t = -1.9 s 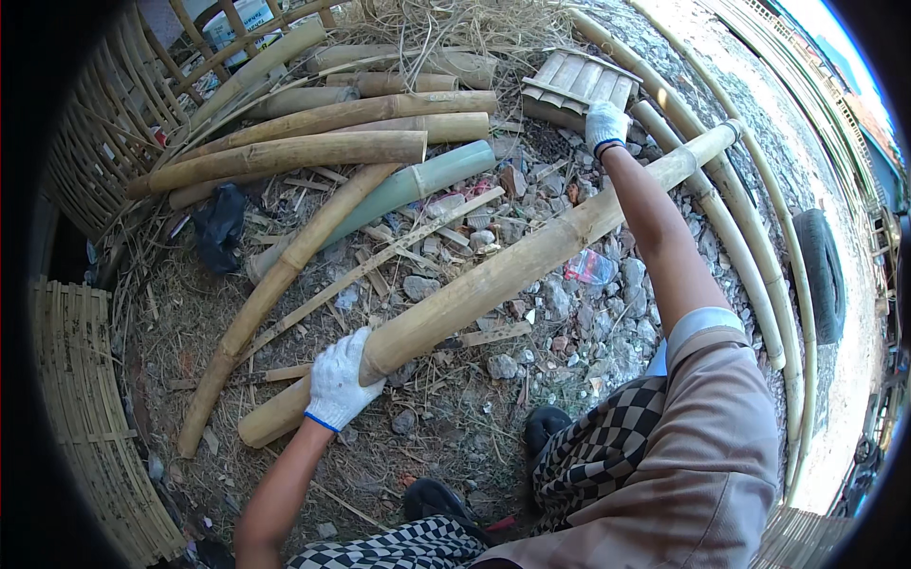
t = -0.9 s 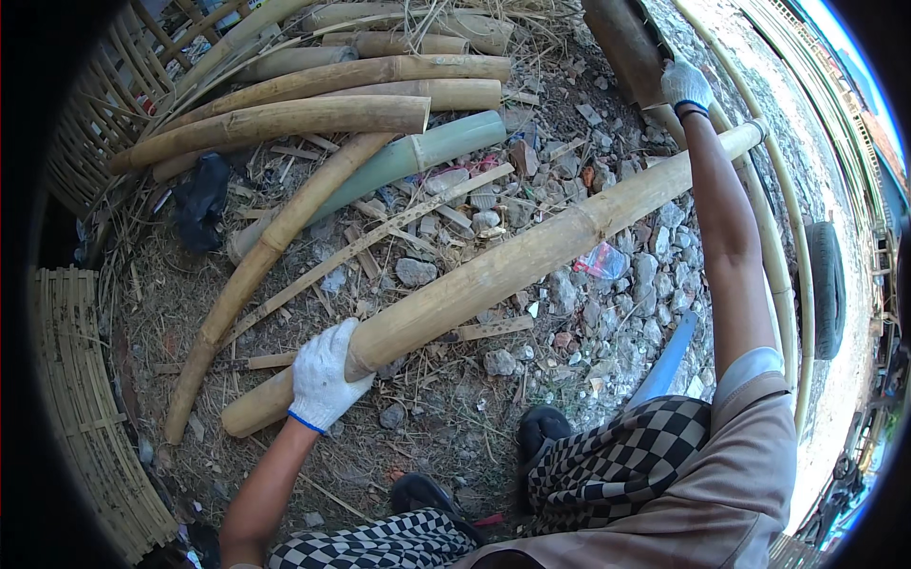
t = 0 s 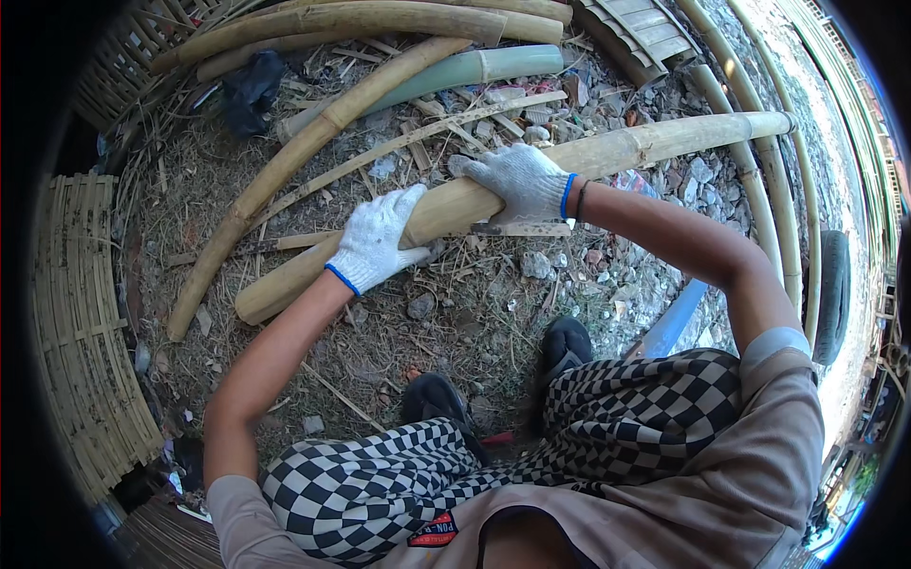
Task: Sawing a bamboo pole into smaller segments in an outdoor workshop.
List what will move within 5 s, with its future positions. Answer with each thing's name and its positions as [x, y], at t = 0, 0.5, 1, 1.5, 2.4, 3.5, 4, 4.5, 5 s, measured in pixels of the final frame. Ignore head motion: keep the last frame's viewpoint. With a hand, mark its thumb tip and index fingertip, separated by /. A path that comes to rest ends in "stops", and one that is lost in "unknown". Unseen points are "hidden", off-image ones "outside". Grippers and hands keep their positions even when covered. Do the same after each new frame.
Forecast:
long thick bamboo pole: [512, 182] [492, 186] [458, 198] [435, 230] [424, 268] [433, 260] [434, 288] [390, 306] [390, 306]
slim brown bamboo segment: [268, 181] [268, 181] [268, 181] [268, 181] [268, 181] [275, 212] [293, 237] [294, 266] [295, 262]
dark-speckled flat bamboo strip: [306, 239] [306, 239] [306, 239] [306, 239] [306, 239] [306, 239] [306, 239] [276, 245] [276, 240]
left hand: [423, 253]/[417, 187] [261, 295]/[234, 282] [208, 282]/[215, 278] [211, 299]/[217, 305] [197, 328]/[198, 341] [207, 309]/[204, 320] [222, 318]/[202, 328] [225, 321]/[194, 310] [237, 308]/[211, 277]
right hand: [497, 219]/[480, 170] [556, 189]/[541, 143] [533, 207]/[514, 161] [525, 245]/[491, 217] [496, 254]/[466, 203] [397, 182]/[390, 150] [439, 218]/[405, 184] [424, 231]/[416, 215] [415, 223]/[410, 216]

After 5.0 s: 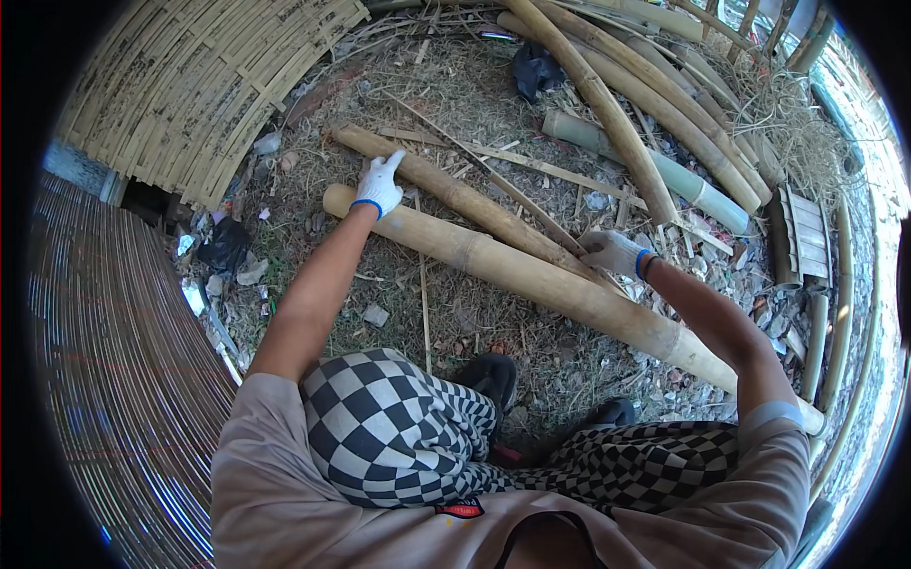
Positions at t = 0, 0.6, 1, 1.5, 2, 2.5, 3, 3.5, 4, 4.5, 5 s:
slim brown bamboo segment: [470, 202] [498, 218] [497, 205] [463, 201] [467, 215] [473, 235] [518, 233] [544, 198] [535, 208] [529, 206] [526, 195]
dark-speckled flat bamboo strip: [491, 174] [576, 155] [516, 154] [452, 181] [464, 188] [492, 205] [517, 238] [541, 207] [551, 192] [548, 198] [538, 196]
left hand: [397, 187]/[401, 148] [410, 168]/[402, 149] [389, 130]/[396, 140] [355, 126]/[332, 129] [350, 122]/[329, 121] [332, 106]/[318, 108] [325, 114]/[314, 119] [325, 110]/[313, 121] [323, 110]/[311, 122] [323, 111]/[309, 124] [318, 111]/[316, 114]
right hand: [583, 254]/[581, 247] [608, 176]/[604, 171] [603, 214]/[610, 210] [588, 258]/[590, 256] [578, 257]/[579, 257] [645, 299]/[654, 292] [673, 310]/[668, 325] [706, 270]/[698, 277] [708, 276]/[706, 271] [701, 289]/[695, 282] [696, 294]/[694, 290]

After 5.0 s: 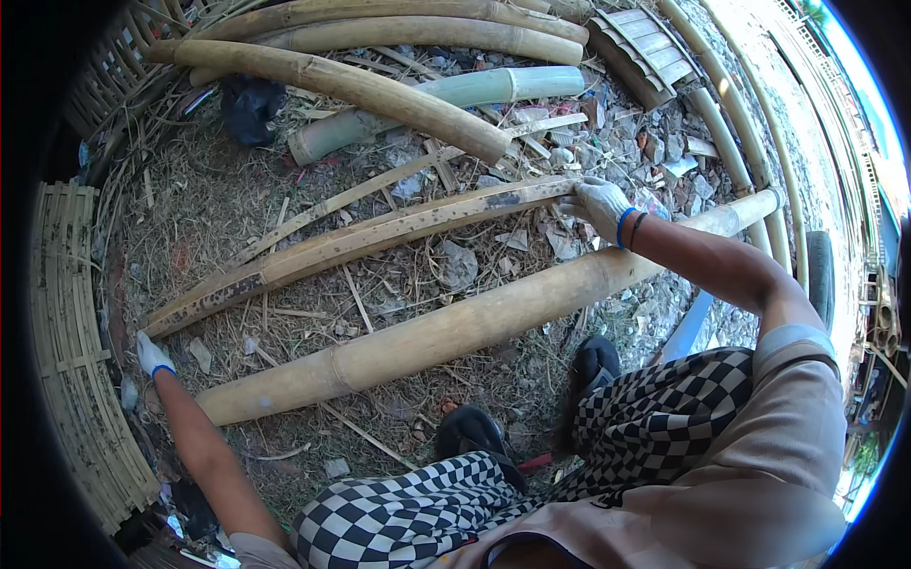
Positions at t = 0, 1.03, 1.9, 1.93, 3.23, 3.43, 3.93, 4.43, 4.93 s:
long thick bamboo pole: [491, 314] [491, 314] [491, 314] [491, 314] [472, 320] [462, 307] [418, 262] [420, 238] [403, 263]
slim brown bamboo segment: [349, 238] [326, 264] [324, 48] [325, 26] outside stops
dark-speckled flat bamboo strip: [356, 239] [372, 270] [377, 277] [376, 277] [373, 279] [362, 267] [261, 212] [331, 263] [339, 279]
left hand: [143, 325]/[145, 326] [197, 332]/[186, 332] [198, 361]/[190, 360] [199, 361]/[190, 360] [195, 366]/[187, 370] [165, 368]/[168, 361] [97, 410]/[97, 398] [163, 378]/[163, 374] [178, 385]/[178, 380]
right hand: [578, 185]/[572, 180] [519, 222]/[503, 194] [564, 130]/[568, 94] [565, 112]/[571, 76] [584, 293]/[554, 253] [583, 274]/[539, 234] [516, 226]/[485, 180] [544, 170]/[533, 133] [546, 190]/[539, 165]

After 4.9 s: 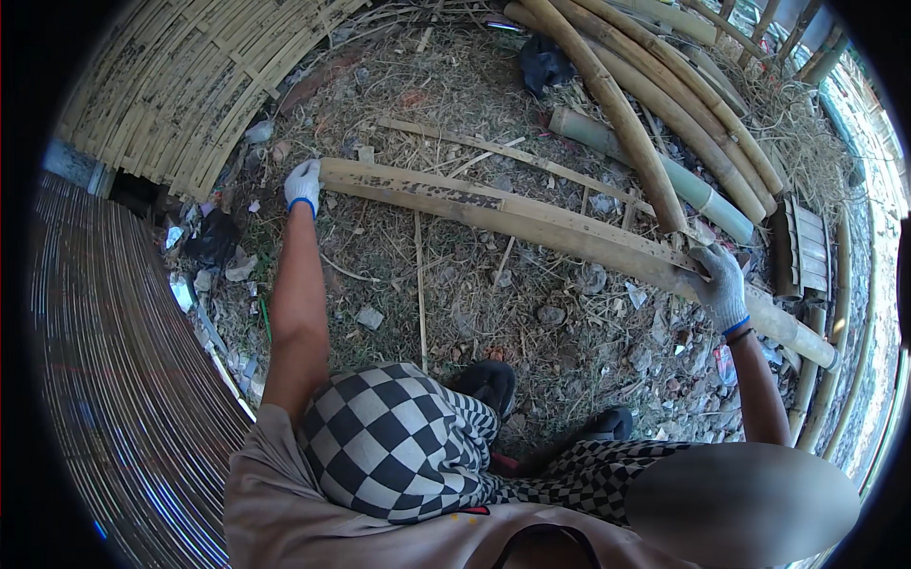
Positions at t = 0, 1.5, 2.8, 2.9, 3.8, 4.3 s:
long thick bamboo pole: [569, 236] [611, 255] [633, 271] [631, 269] [587, 252] [562, 237]
dark-speckled flat bamboo strip: [520, 208] [539, 210] [577, 229] [576, 228] [535, 212] [508, 200]
right hand: [684, 275]/[692, 255] [697, 310]/[706, 259] [739, 309]/[757, 297] [739, 311]/[756, 299] [616, 288]/[634, 229] [626, 255]/[632, 231]

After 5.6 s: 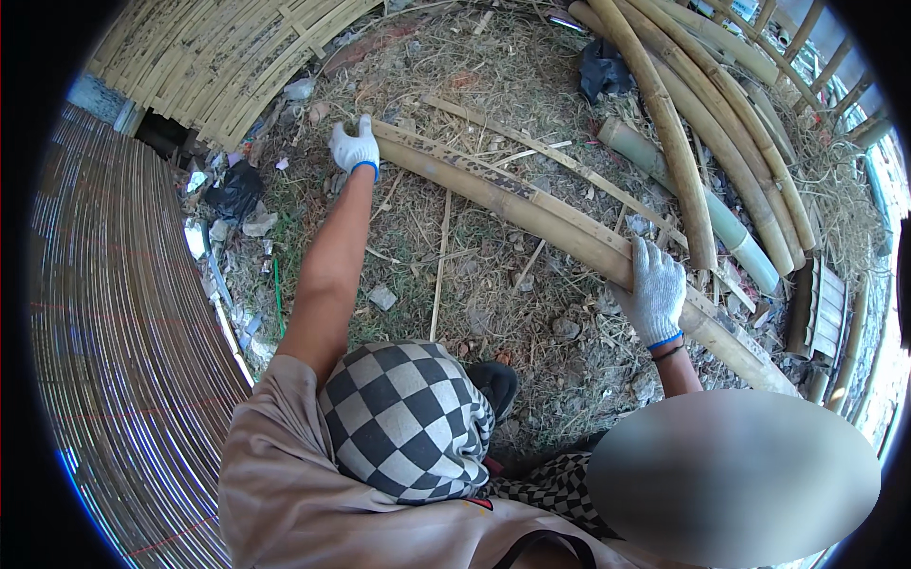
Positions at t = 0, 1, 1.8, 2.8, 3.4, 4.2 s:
long thick bamboo pole: [591, 245] [666, 292] [695, 332] [708, 337] stops
dark-speckled flat bamboo strip: [541, 201] [623, 248] [668, 304] [675, 307] [693, 306] [692, 304]
hand saw: hidden hidden [707, 497] [707, 497] [690, 501] [654, 505]
left hand: [366, 115]/[338, 122] [595, 267]/[621, 237] [627, 321]/[679, 265] [654, 321]/[682, 287] [666, 324]/[693, 287] [662, 325]/[691, 286]
right hand: [619, 282]/[637, 240] [619, 292]/[644, 247] [676, 347]/[701, 317] [689, 328]/[698, 313] [663, 477]/[662, 482] [584, 516]/[599, 512]

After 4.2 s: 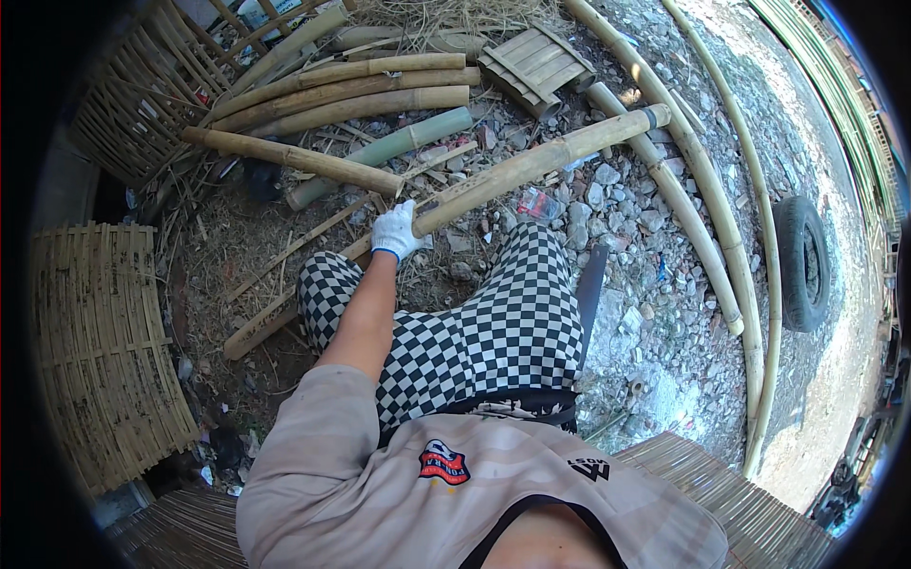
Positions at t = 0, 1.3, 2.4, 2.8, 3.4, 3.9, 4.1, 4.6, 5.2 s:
hand saw: [589, 299] [527, 175] [516, 199] [524, 216] [666, 164] [511, 179] [515, 192] [521, 205] [512, 189]
right hand: [568, 356]/[572, 343] [551, 206]/[562, 187] [539, 239]/[547, 219] [560, 269]/[565, 248] [705, 199]/[703, 175] [539, 210]/[543, 194] [547, 228]/[550, 210] [547, 243]/[553, 223] [533, 221]/[538, 203]

